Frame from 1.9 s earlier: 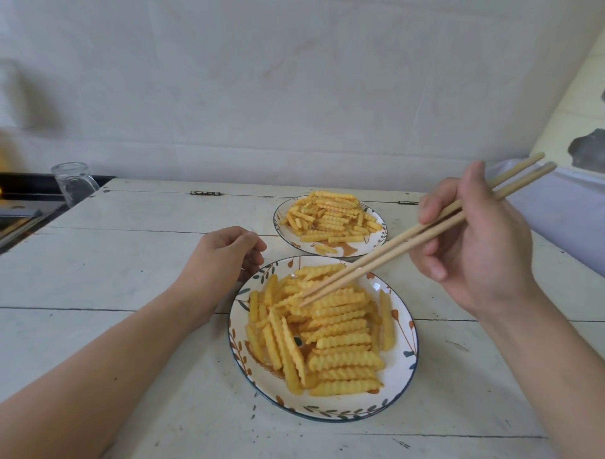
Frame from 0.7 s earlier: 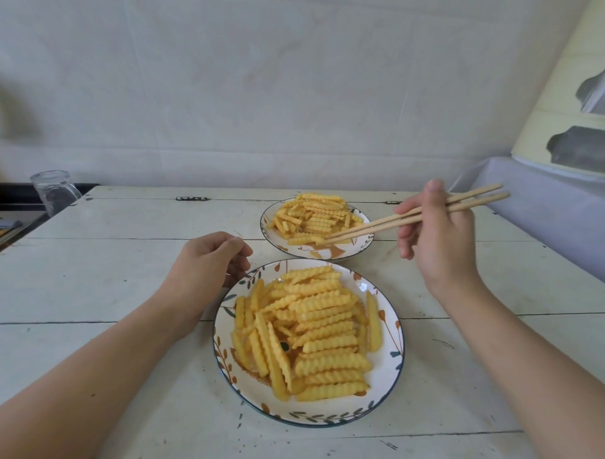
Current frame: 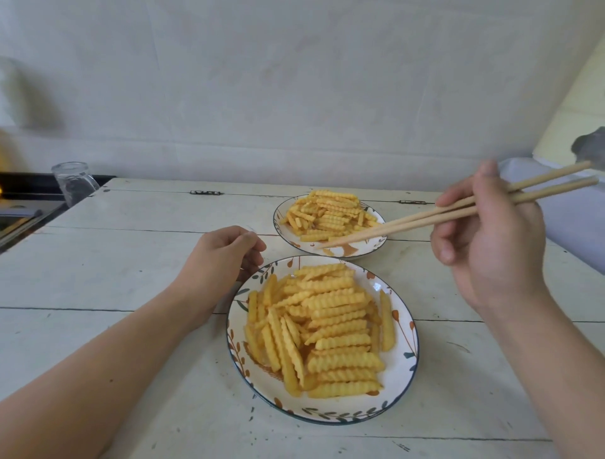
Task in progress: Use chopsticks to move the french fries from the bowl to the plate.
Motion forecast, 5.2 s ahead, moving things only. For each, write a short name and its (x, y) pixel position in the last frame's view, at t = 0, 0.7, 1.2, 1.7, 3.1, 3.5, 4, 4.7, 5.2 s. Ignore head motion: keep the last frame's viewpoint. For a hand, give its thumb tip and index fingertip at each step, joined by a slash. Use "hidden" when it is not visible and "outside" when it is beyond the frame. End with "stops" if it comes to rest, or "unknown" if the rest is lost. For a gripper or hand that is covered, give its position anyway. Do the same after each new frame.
pair of wooden chopsticks: (456, 210) (430, 217) (387, 238) (427, 222) (408, 196) (408, 210) (445, 203) (398, 214) (410, 213)
short crinkle-cut fry: hidden (332, 242) (267, 293) hidden hidden hidden hidden hidden hidden
crinkle-cut fry: (314, 238) (314, 238) (314, 238) (314, 238) (314, 238) (327, 245) (333, 269) hidden hidden
right hand: (479, 162)/(445, 205) (453, 180)/(414, 215) (429, 187)/(386, 231) (440, 194)/(417, 217) (410, 163)/(391, 194) (416, 176)/(397, 209) (469, 143)/(439, 193) (409, 186)/(386, 209) (417, 183)/(398, 212)

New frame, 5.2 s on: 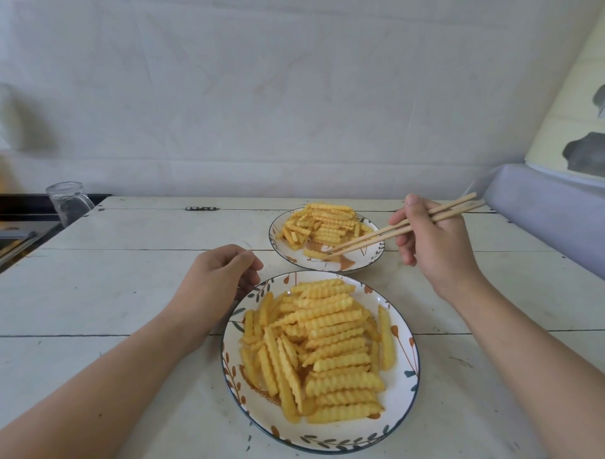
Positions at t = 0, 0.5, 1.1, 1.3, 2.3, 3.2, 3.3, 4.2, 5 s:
pair of wooden chopsticks: (405, 225) (446, 226) (455, 197) (425, 218) (451, 225) (406, 225) (411, 223) (436, 222) (409, 222)
crinkle-cut fry: (321, 255) (340, 313) (340, 341) stops
crinkle-cut fry: hidden hidden hidden (349, 242) (343, 324) hidden hidden hidden hidden
crinkle-cut fry: hidden hidden hidden hidden hidden (332, 243) (333, 245) (328, 295) (327, 295)
right hand: (411, 196)/(393, 225) (472, 152)/(455, 205) (475, 158)/(459, 190) (430, 189)/(408, 214) (475, 155)/(454, 210) (411, 196)/(393, 222) (417, 194)/(398, 222) (462, 161)/(433, 209) (425, 188)/(397, 220)

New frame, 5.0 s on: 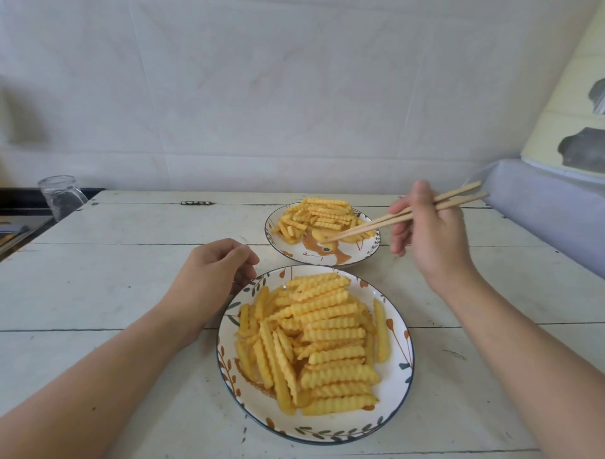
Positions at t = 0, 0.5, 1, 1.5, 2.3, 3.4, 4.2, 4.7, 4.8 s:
pair of wooden chopsticks: (405, 216) (361, 249) (394, 217) (341, 227) (364, 248) (369, 230) (421, 206) (385, 225) (385, 225)
thick crinkle-cut fry: (320, 238) (244, 323) (231, 340) stops
crinkle-cut fry: hidden hidden hidden (289, 233) (247, 333) (250, 349) stops
right hand: (421, 182)/(393, 214) (392, 184)/(351, 246) (407, 188)/(382, 213) (336, 206)/(327, 227) (389, 180)/(354, 247) (377, 199)/(357, 228) (435, 169)/(403, 204) (394, 196)/(372, 222) (391, 197)/(369, 222)

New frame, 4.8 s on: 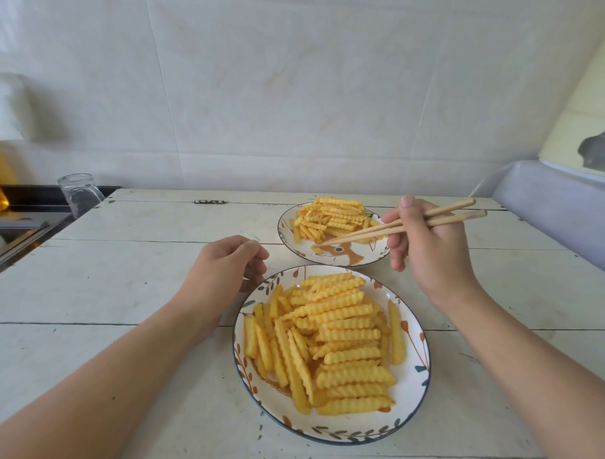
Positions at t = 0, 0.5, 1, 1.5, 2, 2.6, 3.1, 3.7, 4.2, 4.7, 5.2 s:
pair of wooden chopsticks: (401, 226) (396, 224) (413, 209) (384, 224) (378, 225) (404, 220) (408, 228) (419, 223) (404, 230) (410, 222) (429, 220)
large leaf-patterned dish: (332, 354) (332, 354) (332, 354) (332, 354) (332, 354) (332, 354) (334, 348) (310, 341) stops
small fry piece: (319, 249) (276, 272) hidden hidden hidden hidden hidden hidden hidden hidden hidden
left hand: (250, 248)/(265, 260) (251, 250)/(267, 262) (250, 247)/(264, 261) (250, 247)/(265, 261) (253, 249)/(268, 262) (259, 250)/(272, 268) (246, 345)/(265, 364) (212, 339)/(247, 336) (233, 254)/(256, 264) stops
right hand: (408, 197)/(385, 223) (441, 169)/(404, 211) (444, 172)/(414, 200) (392, 199)/(372, 219) (382, 201)/(364, 223) (420, 187)/(392, 217) (419, 193)/(394, 227) (433, 187)/(407, 221) (412, 197)/(391, 229) (429, 181)/(399, 218) (447, 180)/(412, 217)

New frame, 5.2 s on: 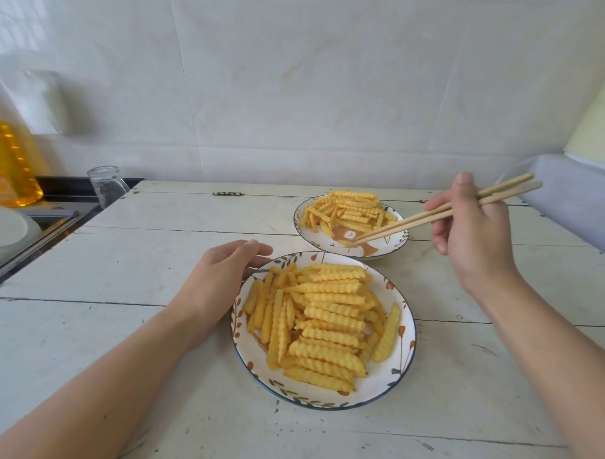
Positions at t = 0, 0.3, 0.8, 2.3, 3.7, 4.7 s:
pair of wooden chopsticks: (444, 212) (409, 220) (384, 184) (411, 210) (432, 201) (376, 178)
short crinkle-cut fry: (347, 243) (302, 261) hidden hidden hidden hidden
crinkle-cut fry: hidden hidden hidden (321, 229) (334, 234) (278, 314)
left hand: (253, 242)/(273, 254) (251, 242)/(273, 254) (253, 239)/(274, 252) (244, 233)/(271, 254) (244, 234)/(270, 255) (240, 228)/(271, 252)
right hand: (465, 172)/(428, 208) (436, 175)/(403, 213) (391, 154)/(376, 182) (419, 181)/(401, 205) (454, 161)/(418, 200) (384, 143)/(370, 177)

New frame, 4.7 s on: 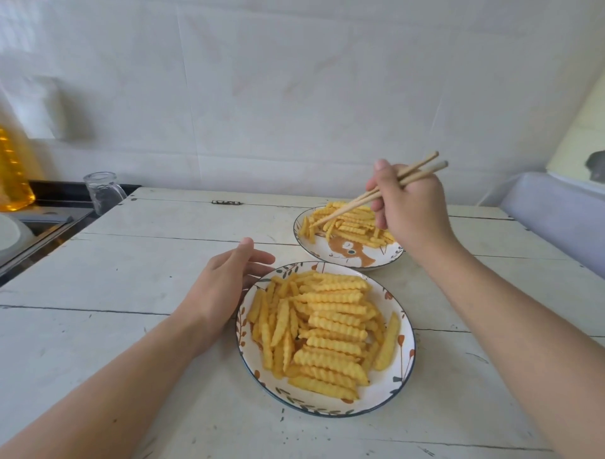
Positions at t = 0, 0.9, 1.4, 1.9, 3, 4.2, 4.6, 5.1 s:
pair of wooden chopsticks: (376, 193) (364, 223) (364, 186) (366, 180) (340, 196) (352, 182) (362, 184) (330, 201)
thin crinkle-cut fry: hidden hidden (317, 243) (328, 249) (283, 294) stops
long thin crinkle-cut fry: hidden hidden hidden hidden hidden (263, 266) (272, 282) (270, 279)
right hand: (385, 160)/(371, 192) (370, 163)/(353, 214) (362, 152)/(355, 184) (365, 138)/(359, 178) (339, 138)/(338, 188) (357, 119)/(350, 172) (364, 126)/(359, 175) (323, 156)/(323, 198)

